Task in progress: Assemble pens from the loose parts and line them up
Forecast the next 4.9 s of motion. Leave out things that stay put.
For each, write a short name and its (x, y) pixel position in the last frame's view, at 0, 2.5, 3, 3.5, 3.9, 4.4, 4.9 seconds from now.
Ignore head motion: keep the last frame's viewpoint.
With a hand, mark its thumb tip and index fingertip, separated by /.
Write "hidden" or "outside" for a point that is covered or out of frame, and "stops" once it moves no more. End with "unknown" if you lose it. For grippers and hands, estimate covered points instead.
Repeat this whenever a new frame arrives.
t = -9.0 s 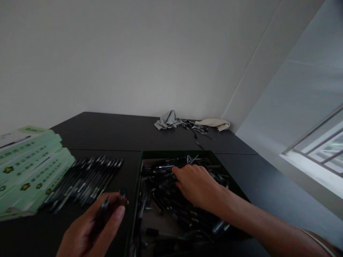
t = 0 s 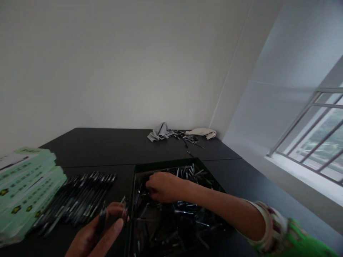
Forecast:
black gel pen barrel: hidden hidden hidden (101, 226) (102, 230) (105, 233) (108, 233)
right hand: (153, 194)/(150, 193) (138, 256)/(135, 246) (139, 251)/(137, 246) (141, 256)/(139, 250) (152, 217)/(140, 227) (148, 230)/(139, 243) outside/(151, 252)

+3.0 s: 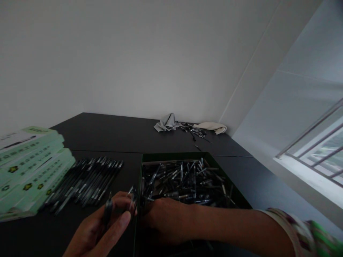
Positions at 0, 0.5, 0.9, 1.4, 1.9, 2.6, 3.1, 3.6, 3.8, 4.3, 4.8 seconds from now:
black gel pen barrel: hidden (110, 214) (111, 221) (114, 224) (117, 224) (119, 218) (122, 220) (126, 214) (127, 214) (124, 222) (121, 226)
small silver pen tip: hidden hidden hidden (163, 232) (161, 239) (157, 254) (145, 220) (134, 208) (137, 206) (133, 215) (131, 222)
right hand: (147, 240)/(144, 234) (150, 247)/(147, 240) (164, 211)/(150, 219) (164, 228)/(153, 241) outside/(170, 256) outside (138, 234)/(133, 228) (137, 208)/(134, 204) (137, 212)/(134, 208) (132, 222)/(127, 222) (122, 228)/(135, 231)

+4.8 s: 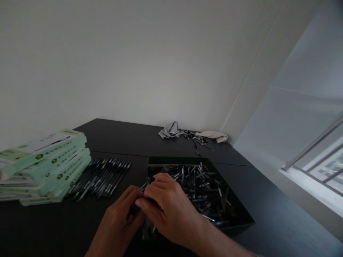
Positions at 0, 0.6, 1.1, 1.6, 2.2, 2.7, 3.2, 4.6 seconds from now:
clear pen cap with black clip: (144, 186) (142, 187) (141, 186) (140, 186) (138, 187) (139, 187) (138, 188) (135, 185)
small silver pen tip: (145, 198) (142, 204) (140, 208) (140, 205) (141, 201) hidden hidden (139, 206)
left hand: (145, 205)/(146, 204) (141, 208)/(145, 205) (137, 209)/(143, 202) (140, 206)/(142, 205) (139, 205)/(140, 205) (135, 209)/(139, 204) (135, 210)/(139, 205) (133, 207)/(137, 203)
right hand: (138, 202)/(146, 207) (135, 213)/(137, 208) (136, 213)/(141, 217) (136, 207)/(139, 207) (134, 209)/(139, 206) (134, 213)/(142, 214) (139, 206)/(141, 212) (142, 207)/(139, 211)

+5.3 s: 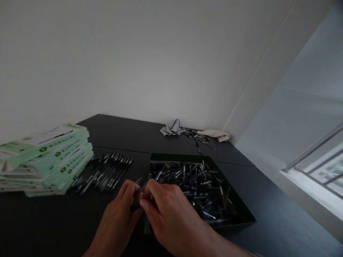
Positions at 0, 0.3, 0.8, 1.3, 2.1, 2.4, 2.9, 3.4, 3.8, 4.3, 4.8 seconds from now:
black gel pen barrel: (135, 206) (133, 205) (129, 202) (131, 204) (135, 207) (136, 207) (137, 208) (137, 207) (144, 202) (157, 194) (158, 191)
clear pen cap with black clip: (139, 182) (136, 180) (137, 179) (147, 192) (156, 196) (148, 201) (146, 203) (143, 204) (159, 190) (179, 169) (179, 167)
left hand: (137, 203)/(140, 200) (135, 202)/(138, 197) (137, 197)/(139, 193) unknown
right hand: (146, 202)/(144, 206) (143, 205)/(142, 205) (140, 199)/(141, 192) (146, 197)/(143, 195) (157, 201)/(152, 200) (150, 206)/(147, 203) (149, 209)/(145, 205) (142, 217)/(139, 208) (156, 202)/(151, 200) (171, 177)/(172, 182) (171, 175)/(172, 180)

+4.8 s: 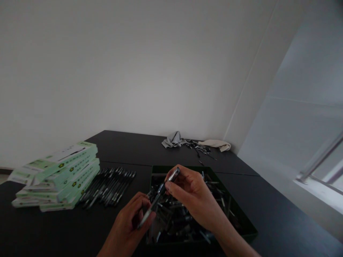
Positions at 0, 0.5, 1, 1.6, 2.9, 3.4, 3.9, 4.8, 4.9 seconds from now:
black gel pen barrel: (157, 199) (158, 198) (159, 199) (157, 202) (139, 189) (123, 192) hidden hidden hidden
clear pen cap with black clip: (173, 176) (174, 175) (175, 175) (172, 180) (142, 170) hidden hidden hidden hidden
left hand: (153, 209)/(152, 214) (152, 208)/(151, 214) (153, 209)/(152, 213) (153, 211)/(153, 211) (106, 187)/(103, 183) (99, 187)/(98, 182) (101, 188)/(103, 183) (118, 194)/(123, 187) (119, 195)/(123, 188)
right hand: (166, 183)/(168, 187) (167, 182)/(168, 186) (168, 182)/(170, 186) (166, 187)/(165, 192) (133, 172)/(132, 174) (115, 181)/(118, 181) unknown

